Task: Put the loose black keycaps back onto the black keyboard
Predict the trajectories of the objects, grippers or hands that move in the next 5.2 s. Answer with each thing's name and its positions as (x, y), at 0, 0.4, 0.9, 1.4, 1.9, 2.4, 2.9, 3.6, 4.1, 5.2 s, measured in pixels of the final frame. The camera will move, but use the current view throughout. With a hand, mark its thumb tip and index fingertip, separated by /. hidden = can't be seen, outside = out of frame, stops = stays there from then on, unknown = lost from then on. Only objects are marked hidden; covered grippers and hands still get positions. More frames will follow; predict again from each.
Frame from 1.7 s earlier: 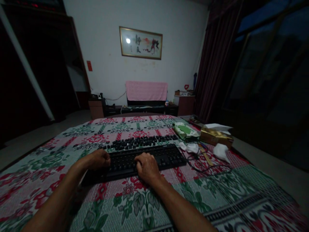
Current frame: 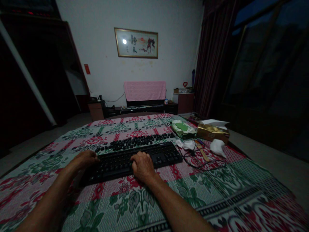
left hand: (99, 159)/(94, 163) (96, 161)/(93, 159) (94, 162)/(94, 159) (94, 162)/(95, 159) (93, 161)/(94, 160) stops
right hand: (135, 163)/(132, 161) (135, 163)/(132, 160) (135, 163)/(132, 160) (135, 163)/(132, 160) (133, 163)/(131, 161) (132, 164)/(130, 161) (132, 164)/(130, 162) (131, 176)/(128, 164) (133, 171)/(127, 165) (133, 171)/(129, 166)

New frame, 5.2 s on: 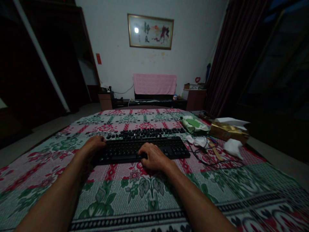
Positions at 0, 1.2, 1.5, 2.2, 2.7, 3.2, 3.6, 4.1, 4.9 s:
left hand: (104, 145)/(104, 145) (125, 135)/(124, 135) (118, 139)/(117, 138) (118, 145)/(118, 145) (118, 147)/(120, 146) (118, 148)/(117, 150) stops
right hand: (144, 160)/(139, 155) (152, 145)/(150, 145) (151, 144)/(148, 143) (121, 147)/(118, 144) (121, 148)/(119, 147) (120, 150)/(119, 149) (120, 151)/(120, 149) (121, 150)/(120, 149) (123, 149)/(120, 150)

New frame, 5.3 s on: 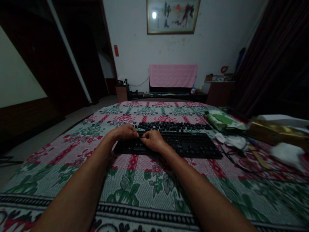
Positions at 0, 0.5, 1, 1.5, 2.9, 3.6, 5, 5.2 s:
left hand: (139, 137)/(136, 139) (140, 138)/(138, 140) (140, 138)/(138, 140) (140, 136)/(138, 138) (141, 140)/(138, 141) (139, 141)/(137, 142) (139, 129)/(139, 129) (143, 128)/(145, 125)
right hand: (144, 140)/(142, 142) (143, 140)/(142, 142) (143, 141)/(142, 141) (144, 139)/(142, 140) (142, 141)/(141, 142) (142, 141)/(141, 142) (167, 134)/(166, 136) (168, 134)/(166, 136)

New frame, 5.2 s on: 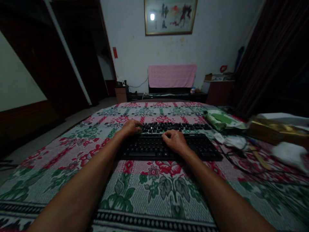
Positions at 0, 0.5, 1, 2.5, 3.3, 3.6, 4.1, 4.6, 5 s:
black keycap: hidden hidden (142, 128) (140, 142) (140, 144) (140, 144) (140, 145) hidden hidden
left hand: (140, 130)/(142, 126) (143, 132)/(144, 128) (141, 130)/(142, 128) (137, 144)/(142, 142) (136, 146)/(140, 146) (137, 146)/(140, 145) (139, 143)/(139, 146) stops
right hand: (164, 135)/(163, 137) (164, 135)/(163, 137) (162, 133)/(159, 131) (142, 145)/(142, 142) stops

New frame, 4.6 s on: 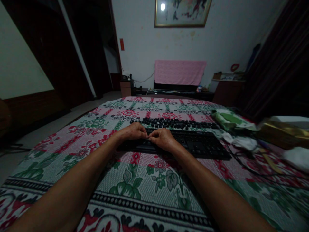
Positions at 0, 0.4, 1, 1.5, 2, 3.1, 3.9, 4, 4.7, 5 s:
left hand: (147, 137)/(146, 139) (147, 137)/(146, 140) (147, 138)/(146, 140) (147, 138)/(146, 139) (147, 139)/(146, 139) (149, 126)/(149, 125) (152, 126)/(153, 123) (153, 127)/(153, 124) (153, 128)/(152, 126) (151, 124)/(150, 122)
right hand: (151, 139)/(149, 138) (151, 138)/(149, 138) (150, 138)/(149, 139) (151, 138)/(149, 140) (167, 135)/(164, 135) (170, 135)/(166, 136) stops

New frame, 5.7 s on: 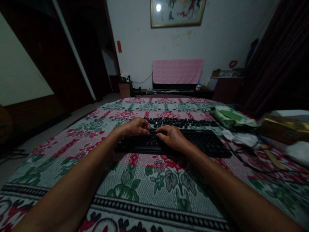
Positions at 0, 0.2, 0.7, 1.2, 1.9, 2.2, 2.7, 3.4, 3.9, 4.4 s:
black keycap: (149, 130) (151, 127) (155, 124) (154, 128) (151, 137) (151, 138) (150, 139) hidden hidden hidden
left hand: (149, 134)/(150, 131) (151, 131)/(151, 129) (152, 127)/(154, 126) (152, 130)/(154, 128) (148, 139)/(149, 139) (148, 140)/(149, 139) (148, 141)/(150, 140) (149, 138)/(149, 140) stops
right hand: (158, 135)/(155, 133) (154, 129)/(153, 130) (156, 125)/(155, 127) (156, 131)/(155, 128) (153, 139)/(151, 138) (154, 139)/(151, 138) (154, 138)/(152, 139) (153, 138)/(152, 140) (152, 138)/(153, 141) (158, 131)/(156, 134)

